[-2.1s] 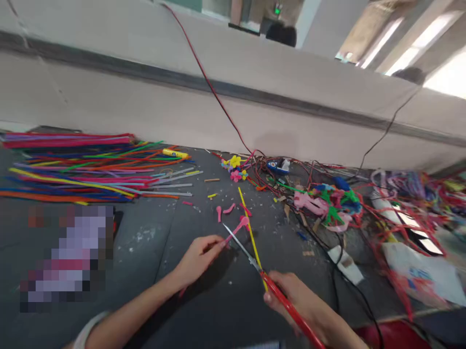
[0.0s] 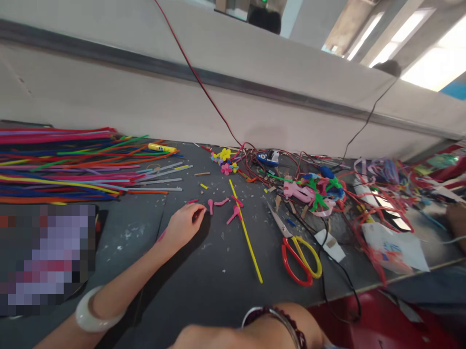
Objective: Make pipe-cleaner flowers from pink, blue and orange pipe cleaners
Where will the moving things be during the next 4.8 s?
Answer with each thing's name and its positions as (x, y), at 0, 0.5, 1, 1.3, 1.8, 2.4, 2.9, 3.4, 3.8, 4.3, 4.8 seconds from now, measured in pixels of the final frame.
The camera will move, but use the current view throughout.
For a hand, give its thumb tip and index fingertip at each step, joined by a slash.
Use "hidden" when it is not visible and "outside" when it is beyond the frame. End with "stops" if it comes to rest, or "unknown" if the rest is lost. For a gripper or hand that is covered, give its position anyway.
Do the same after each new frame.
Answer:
pink pipe-cleaner flower: hidden hidden hidden hidden hidden (217, 203) (217, 205) (218, 206) (218, 207) (220, 211) (223, 210)
left hand: (204, 213)/(207, 213) (207, 214)/(210, 215) (214, 213)/(210, 215) (211, 209)/(210, 212) (213, 211)/(215, 208) (215, 215)/(215, 210) (221, 216)/(220, 213) (221, 217)/(223, 215) (220, 218)/(221, 217) (221, 222)/(221, 221) (220, 220)/(223, 220)

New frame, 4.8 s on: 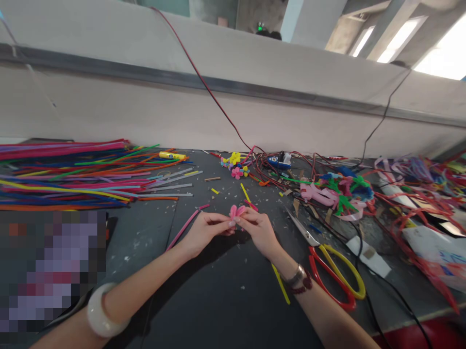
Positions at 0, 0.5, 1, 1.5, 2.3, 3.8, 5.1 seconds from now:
pink pipe-cleaner flower: (237, 213) (245, 225) (266, 204) (265, 205) (246, 221) (266, 203) (253, 211)
left hand: (235, 224)/(237, 225) (242, 236)/(242, 244) (240, 231)/(242, 229) (242, 222)/(242, 224) (244, 228)/(244, 229) (251, 220)/(255, 221) (238, 201)/(246, 194)
right hand: (235, 218)/(232, 225) (240, 233)/(239, 240) (260, 210)/(258, 214) (263, 208)/(260, 212) (245, 227)/(242, 229) (265, 207)/(261, 209) (254, 218)/(247, 215)

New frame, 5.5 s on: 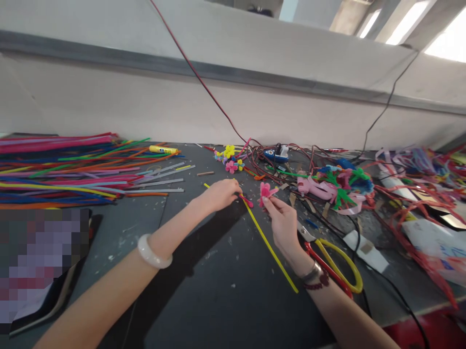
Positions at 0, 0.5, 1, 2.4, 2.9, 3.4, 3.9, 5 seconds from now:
pink pipe-cleaner flower: (267, 192) (267, 192) (258, 197) (252, 198) (243, 207) (233, 216) (232, 221) (234, 217)
left hand: (235, 196)/(241, 196) (246, 201)/(247, 202) (253, 207)/(256, 206) (251, 206)/(252, 203) (238, 213)/(243, 213) (230, 226)/(233, 226) stops
right hand: (264, 199)/(260, 201) (264, 199)/(261, 202) (259, 203)/(254, 203) (252, 210)/(244, 204) (245, 217)/(238, 216) (238, 226)/(227, 224) (238, 231)/(229, 236) (238, 226)/(232, 221)

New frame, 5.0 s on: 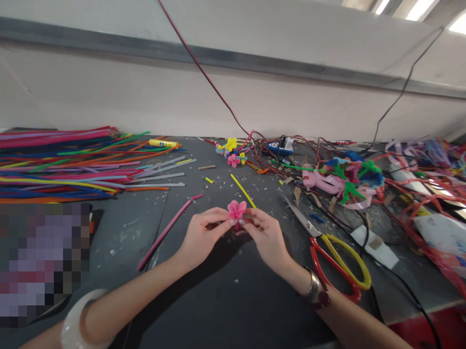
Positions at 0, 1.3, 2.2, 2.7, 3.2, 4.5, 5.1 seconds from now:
pink pipe-cleaner flower: (237, 211) (240, 218) stops
left hand: (234, 222)/(240, 223) (235, 225)/(240, 227) (234, 226)/(236, 231) (231, 222)/(234, 224) (229, 219)/(231, 217) (234, 230)/(236, 230) (234, 229)/(243, 226)
right hand: (241, 221)/(235, 216) (244, 224)/(239, 227) (237, 229)/(229, 225) (240, 227)/(233, 233) stops

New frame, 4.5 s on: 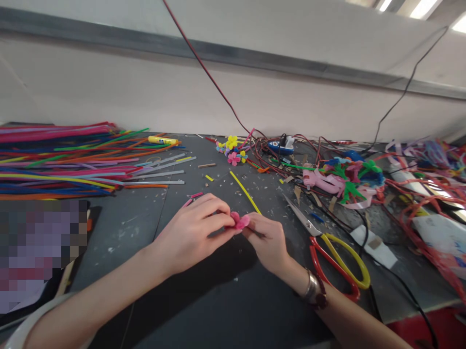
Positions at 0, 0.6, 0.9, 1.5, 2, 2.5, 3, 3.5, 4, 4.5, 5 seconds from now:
pink pipe-cleaner flower: (240, 221) (241, 220) (240, 218) (242, 220) (242, 222) (242, 222) (241, 224) (235, 230) (234, 230) (220, 252) (220, 250)
left hand: (234, 228)/(237, 229) (235, 228)/(244, 224) (236, 229)/(239, 232) (238, 234)/(245, 237) (233, 214)/(236, 214) (236, 217)/(238, 218) (236, 217)/(238, 211) (234, 220)/(236, 228) (233, 221)/(239, 225) (230, 239)/(236, 246) (231, 240)/(236, 248)
right hand: (241, 226)/(233, 231) (242, 225)/(235, 229) (243, 224)/(236, 229) (242, 227)/(236, 232) (242, 227)/(234, 228) (242, 227)/(234, 230) (241, 227)/(235, 234) (234, 237)/(226, 238) (234, 236)/(225, 239) (224, 261)/(218, 265) (225, 261)/(221, 267)

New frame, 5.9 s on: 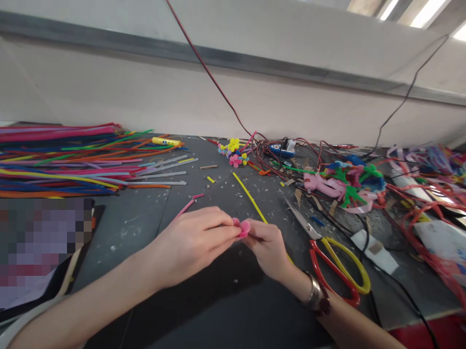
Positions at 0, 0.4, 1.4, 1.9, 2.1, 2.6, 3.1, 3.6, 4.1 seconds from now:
pink pipe-cleaner flower: (242, 228) (252, 213) (248, 239) (247, 240) (247, 242) (247, 239) (244, 229) stops
left hand: (234, 240)/(246, 238) (241, 227)/(247, 220) (246, 258)/(240, 260) (244, 260)/(240, 258) (242, 259)/(236, 259) (244, 255)/(237, 257) (242, 245)/(236, 246) (239, 243)/(235, 242) (240, 241)/(237, 241)
right hand: (238, 234)/(231, 243) (247, 220)/(242, 221) (243, 258)/(239, 257) (243, 257)/(239, 253) (267, 241)/(245, 226) (249, 234)/(250, 234) (258, 217)/(254, 219) (252, 234)/(247, 234) (250, 237)/(244, 234)

